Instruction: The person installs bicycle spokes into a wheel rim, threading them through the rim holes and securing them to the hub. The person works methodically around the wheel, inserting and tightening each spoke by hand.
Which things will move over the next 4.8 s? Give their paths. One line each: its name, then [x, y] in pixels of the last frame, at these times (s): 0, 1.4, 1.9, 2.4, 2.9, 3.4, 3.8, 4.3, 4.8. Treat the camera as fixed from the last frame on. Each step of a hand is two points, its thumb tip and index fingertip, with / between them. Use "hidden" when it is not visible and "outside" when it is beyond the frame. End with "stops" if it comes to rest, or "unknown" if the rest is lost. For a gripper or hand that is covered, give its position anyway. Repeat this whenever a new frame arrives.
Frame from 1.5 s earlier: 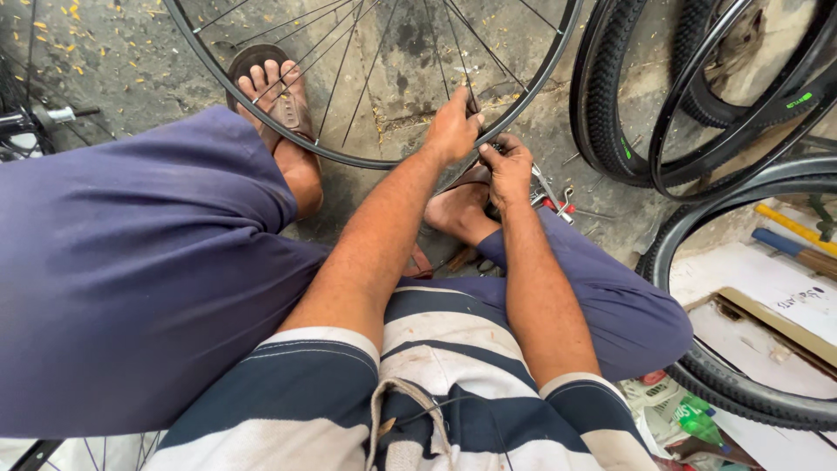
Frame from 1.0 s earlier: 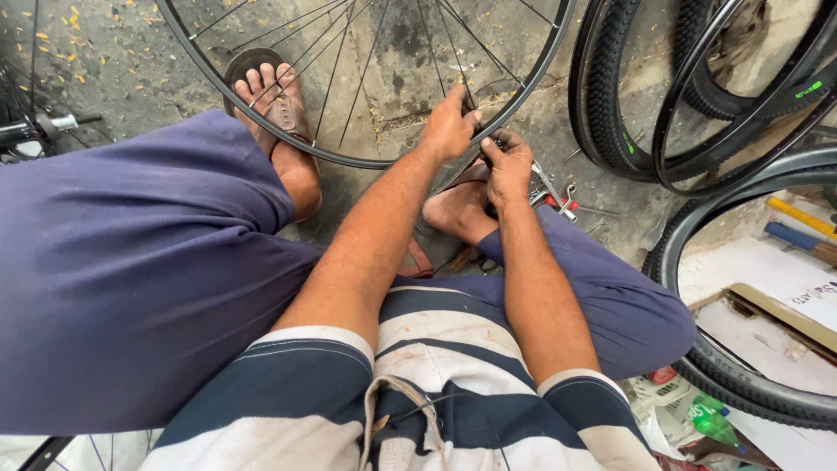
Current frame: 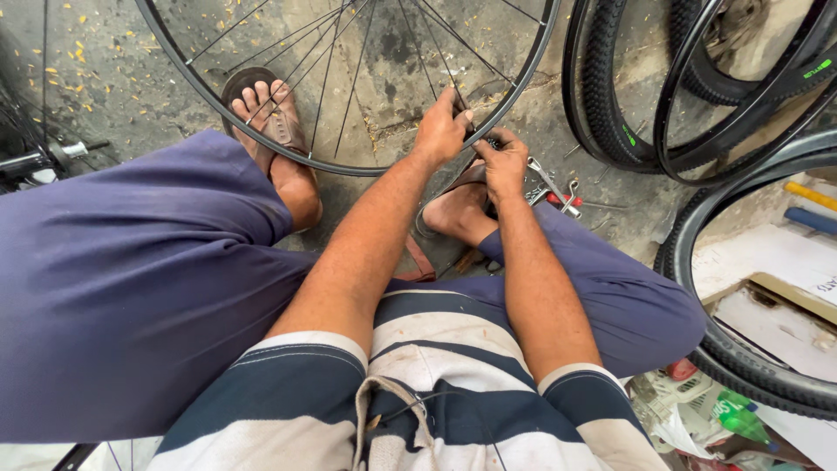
black spoked bicycle wheel: [351, 33] outside outside outside outside outside outside outside outside
handful of small metal spoke nipples: hidden hidden [482, 147] [474, 142] [465, 131] [457, 139] [452, 146] [444, 154] [448, 155]
left hand: [472, 111]/[462, 108] [469, 116]/[447, 100] [456, 98]/[439, 100] [458, 117]/[457, 122] [448, 112]/[442, 109] [483, 80]/[477, 81] [485, 80]/[486, 74] [363, 56]/[356, 36] outside
right hand: [473, 138]/[478, 129] [468, 138]/[469, 129] [486, 124]/[480, 123] [485, 109]/[475, 118] [476, 95]/[464, 105] [469, 95]/[458, 105] [468, 98]/[461, 107] [446, 111]/[434, 134] [450, 117]/[438, 137]

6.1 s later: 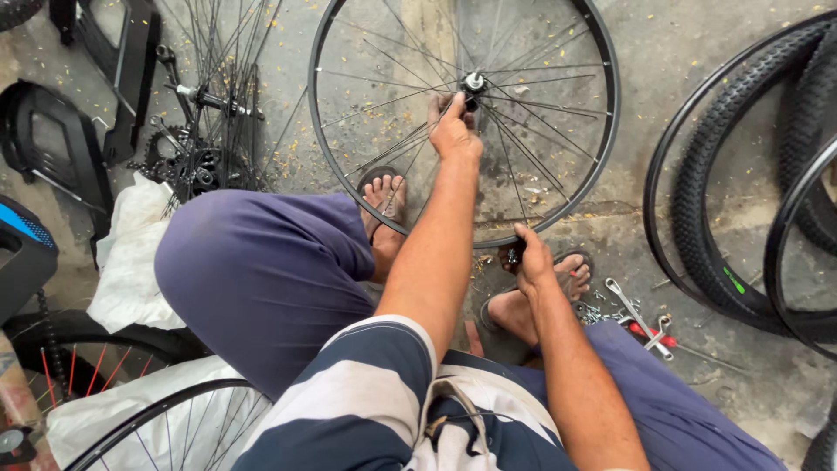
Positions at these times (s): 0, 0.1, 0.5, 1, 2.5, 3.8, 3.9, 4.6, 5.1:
black spoked bicycle wheel: [467, 92] [468, 92] [477, 87] [489, 102] [491, 113] stops
left hand: [460, 85]/[429, 79] [467, 100]/[439, 87] [473, 117]/[437, 104] [485, 151]/[438, 131] [429, 165]/[430, 162] [422, 148]/[416, 135] [419, 150]/[417, 143] [425, 155]/[415, 159] [493, 177]/[473, 150]
right hand: [520, 225]/[509, 238] [529, 220]/[521, 234] [563, 203]/[559, 222] [580, 204]/[575, 218] [569, 215]/[559, 231] [570, 217]/[557, 234] [570, 216]/[556, 235] [572, 210]/[557, 229] [559, 214]/[547, 232]

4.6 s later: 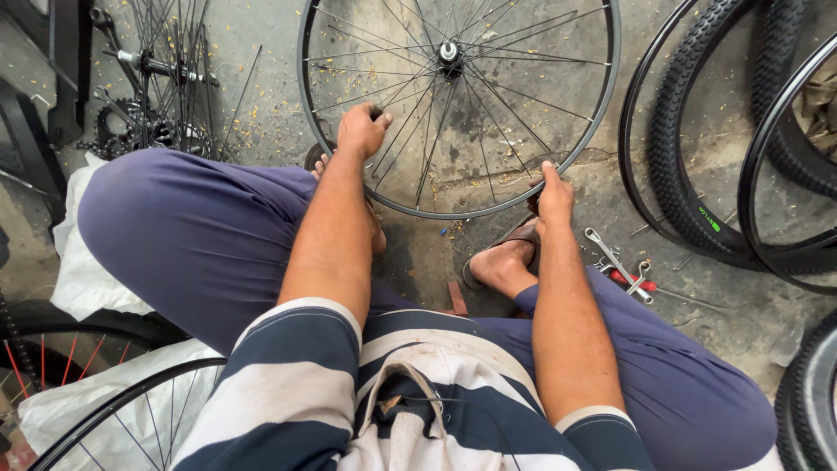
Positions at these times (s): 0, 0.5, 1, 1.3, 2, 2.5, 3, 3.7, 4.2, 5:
black spoked bicycle wheel: [455, 63] [452, 63] [453, 57] [453, 54] [453, 53] [453, 54] [453, 60] [439, 91] [441, 111] [436, 106]
handful of small metal spoke nipples: hidden hidden hidden hidden hidden [533, 203] [550, 215] [558, 227] [545, 233] hidden
left hand: [393, 112]/[383, 117] [464, 129]/[441, 102] [462, 125]/[412, 105] [457, 133]/[436, 117] [458, 175]/[436, 125] [490, 169]/[478, 169] [510, 186]/[501, 180] [535, 179]/[527, 183] [533, 189]/[524, 192] [530, 190]/[521, 194]
right hand: [548, 159]/[534, 181] [534, 165]/[523, 185] [509, 180]/[504, 200] [517, 174]/[511, 194] [516, 161]/[509, 193] [537, 168]/[524, 181] [549, 192]/[552, 185] [562, 204]/[565, 204] [544, 215]/[545, 211] [528, 209]/[531, 205]

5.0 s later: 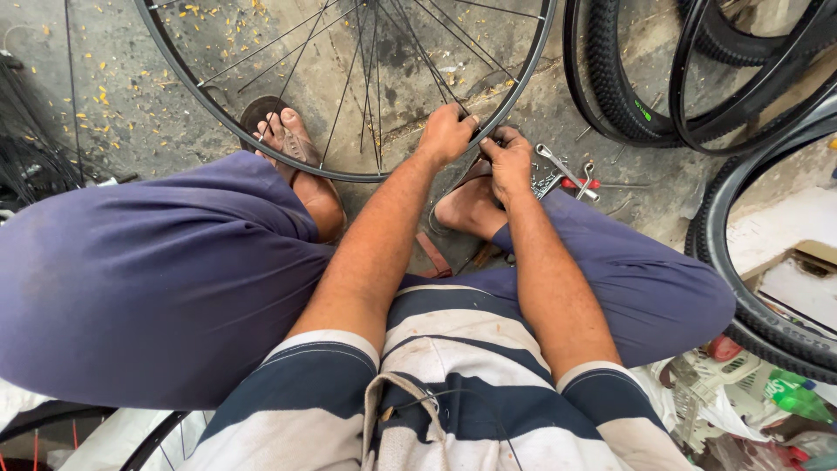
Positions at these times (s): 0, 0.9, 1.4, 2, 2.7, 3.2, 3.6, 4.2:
black spoked bicycle wheel: [351, 29] outside outside outside outside outside outside [356, 32]
left hand: [480, 116]/[469, 121] [481, 116]/[467, 115] [481, 118]/[471, 116] [480, 119]/[466, 116] [474, 120]/[456, 119] [477, 122]/[461, 117] [437, 107]/[419, 92] [462, 120]/[452, 112]

